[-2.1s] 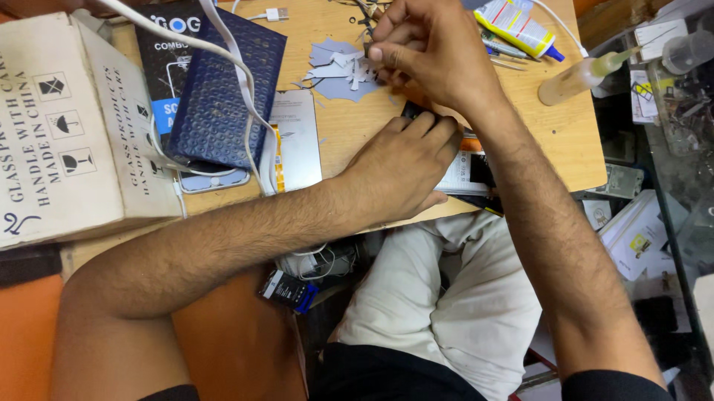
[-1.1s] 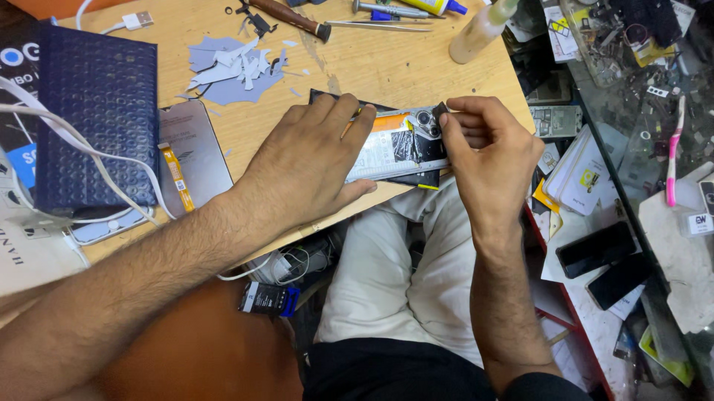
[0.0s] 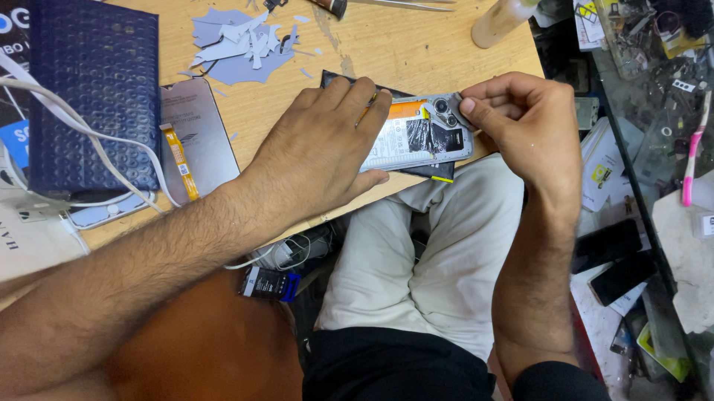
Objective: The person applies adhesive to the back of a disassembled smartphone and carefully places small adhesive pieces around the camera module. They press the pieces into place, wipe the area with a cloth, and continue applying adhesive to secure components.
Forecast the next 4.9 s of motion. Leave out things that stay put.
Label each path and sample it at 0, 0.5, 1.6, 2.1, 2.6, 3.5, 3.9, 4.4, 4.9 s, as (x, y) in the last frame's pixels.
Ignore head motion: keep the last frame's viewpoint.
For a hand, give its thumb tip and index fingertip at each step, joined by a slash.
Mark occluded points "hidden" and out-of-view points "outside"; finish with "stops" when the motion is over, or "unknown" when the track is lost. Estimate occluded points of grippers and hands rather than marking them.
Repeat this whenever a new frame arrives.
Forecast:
small dark grey blade: (456, 105) (469, 107) (454, 108) (452, 108) (444, 110) (440, 111) (429, 121) (445, 111) (444, 113)
right hand: (465, 102)/(469, 96) (482, 107)/(485, 88) (465, 106)/(460, 94) (469, 105)/(460, 99) (461, 107)/(454, 99) (450, 106)/(444, 94) (442, 121)/(435, 104) (456, 106)/(455, 98) (452, 105)/(450, 96)

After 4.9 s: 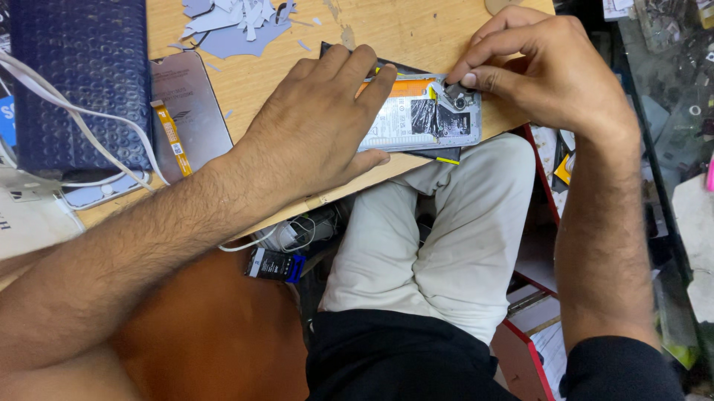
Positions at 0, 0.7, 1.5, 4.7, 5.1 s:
opened smartphone with orange-striped battery: (399, 113) (398, 115) (356, 29) outside (345, 11)
small dark grey blade: (454, 90) (498, 64) hidden hidden hidden
left hand: (382, 161)/(379, 71) (378, 162)/(377, 74) (358, 123)/(264, 7) unknown
right hand: (463, 80)/(461, 71) (515, 60)/(518, 42) (335, 35)/outside outside outside

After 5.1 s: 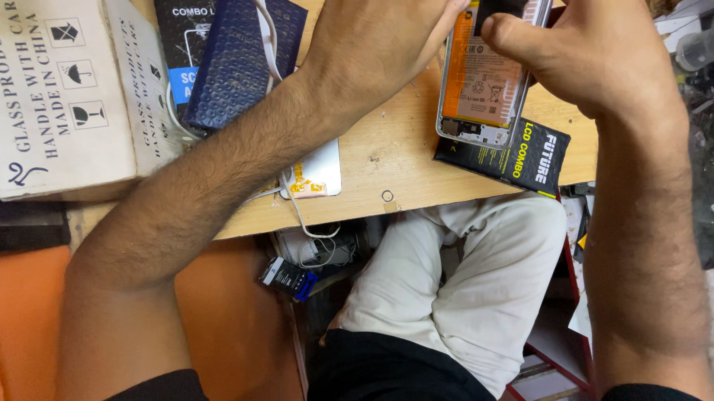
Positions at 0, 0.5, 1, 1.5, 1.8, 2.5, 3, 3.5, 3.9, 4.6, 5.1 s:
opened smartphone with orange-striped battery: (492, 53) (501, 63) (531, 77) (527, 74) (530, 73) (528, 74) (529, 76) (529, 77) (524, 78) (519, 86) (530, 150)
left hand: (459, 2)/(445, 2) (476, 7)/(448, 14) (505, 40)/(488, 28) (501, 39)/(488, 35) (503, 43)/(487, 25) (511, 32)/(496, 19) (505, 34)/(496, 21) (510, 36)/(490, 22) (509, 37)/(496, 24) (510, 72)/(505, 49) (427, 35)/(414, 25)
right hand: (490, 24)/(507, 2) (502, 43)/(512, 22) (509, 70)/(527, 45) (504, 69)/(525, 41) (508, 64)/(530, 37) (506, 71)/(532, 42) (507, 74)/(528, 50) (504, 69)/(535, 38) (499, 74)/(524, 51) (505, 86)/(534, 56) (553, 152)/(543, 131)

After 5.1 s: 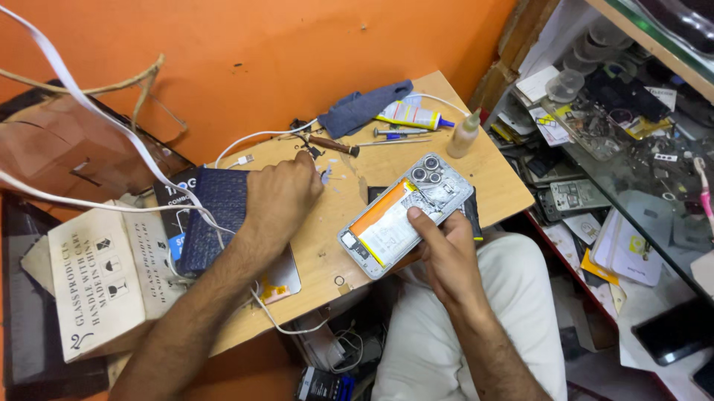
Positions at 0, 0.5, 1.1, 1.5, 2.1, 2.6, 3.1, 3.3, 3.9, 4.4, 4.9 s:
opened smartphone with orange-striped battery: (406, 215) (436, 215) (418, 203) (410, 202) (396, 196) (394, 199) (398, 208) (403, 214) (376, 204) (395, 203) (395, 203)
black LCD combo packet: (426, 213) (426, 213) (407, 187) (401, 184) (393, 185) (397, 196) (395, 210) (398, 216) (372, 205) (385, 214) (385, 214)
translucent needle-tip squeeze bottle: (464, 135) (464, 135) (464, 135) (464, 135) (464, 135) (464, 135) (464, 135) (464, 135) (464, 135) (460, 124) (433, 134)
left hand: (312, 173)/(303, 171) (315, 180)/(315, 168) (374, 244)/(360, 187) (366, 241)/(356, 195) (367, 240)/(350, 188) (368, 236)/(350, 179) (328, 236)/(309, 154) (300, 204)/(288, 149) (317, 224)/(304, 182) (371, 238)/(353, 198) (368, 241)/(341, 200)
right hand: (417, 211)/(412, 199) (442, 232)/(437, 212) (420, 228)/(418, 224) (446, 213)/(433, 220) (427, 207)/(427, 208) (384, 166)/(375, 162) (391, 239)/(395, 188) (401, 247)/(405, 197) (380, 229)/(383, 183) (434, 133)/(458, 112) (468, 131)/(483, 131)

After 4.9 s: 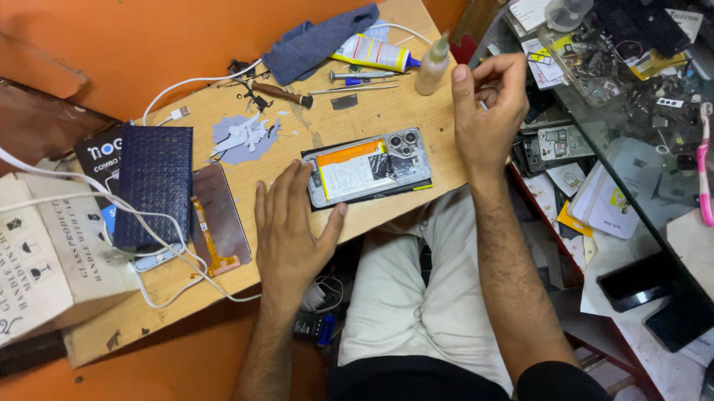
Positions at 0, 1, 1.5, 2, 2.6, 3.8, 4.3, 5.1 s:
opened smartphone with orange-striped battery: (369, 168) (357, 180) (348, 160) (348, 160) (348, 160) (350, 182) (357, 188) (362, 196)
blue-grey cloth: (315, 45) (315, 45) (349, 40) (309, 76) (401, 286) (464, 274) (434, 185) (390, 168)
black LCD combo packet: (367, 169) (367, 169) (367, 169) (367, 169) (367, 169) (336, 189) (339, 185) (330, 186)
left hand: (341, 209)/(306, 165) (321, 217)/(304, 194) (325, 33)/(320, 26) (299, 75)/(289, 75) (397, 306)/(379, 279) (412, 200)/(362, 171) (393, 228)/(370, 193) (389, 225)/(371, 200)
right hand: (454, 74)/(473, 74) (408, 165)/(411, 153) (422, 136)/(427, 131) (441, 140)/(434, 131) (410, 297)/(405, 297) (488, 233)/(486, 227) (408, 177)/(411, 159) (357, 168)/(367, 160)

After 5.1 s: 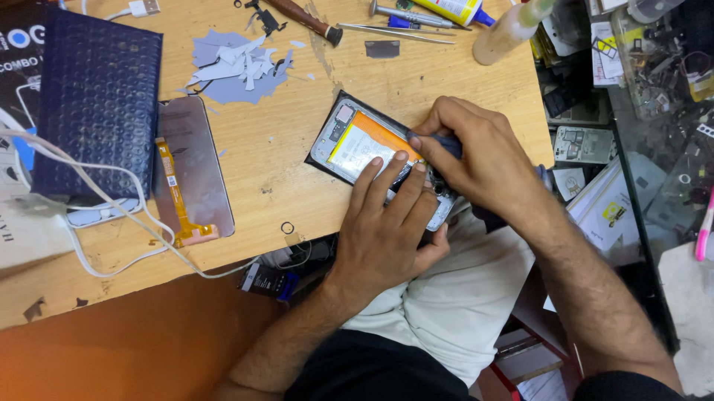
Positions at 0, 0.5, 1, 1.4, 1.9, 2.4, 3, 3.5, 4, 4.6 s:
opened smartphone with orange-striped battery: (386, 163) (384, 166) (382, 165) (382, 167) (378, 162) (380, 161) (377, 163) (383, 175) (395, 185) (395, 185)
blue-grey cloth: (455, 154) (451, 154) (451, 160) (438, 157) (452, 170) (468, 193) (443, 159) (453, 165) (510, 257) (482, 314)
left hand: (441, 226)/(429, 194) (442, 228)/(428, 191) (440, 229)/(424, 189) (439, 229)/(422, 190) (438, 227)/(419, 188) (437, 224)/(418, 187) (439, 226)/(419, 186) (441, 234)/(424, 189) (476, 287)/(469, 236) (476, 306)/(457, 289)
right hand: (417, 147)/(433, 138) (417, 148)/(432, 138) (428, 156)/(436, 147) (421, 153)/(428, 146) (434, 162)/(442, 155) (439, 165)/(443, 156) (419, 151)/(425, 147) (426, 157)/(430, 147) (534, 278)/(541, 258) (517, 317)/(510, 299)

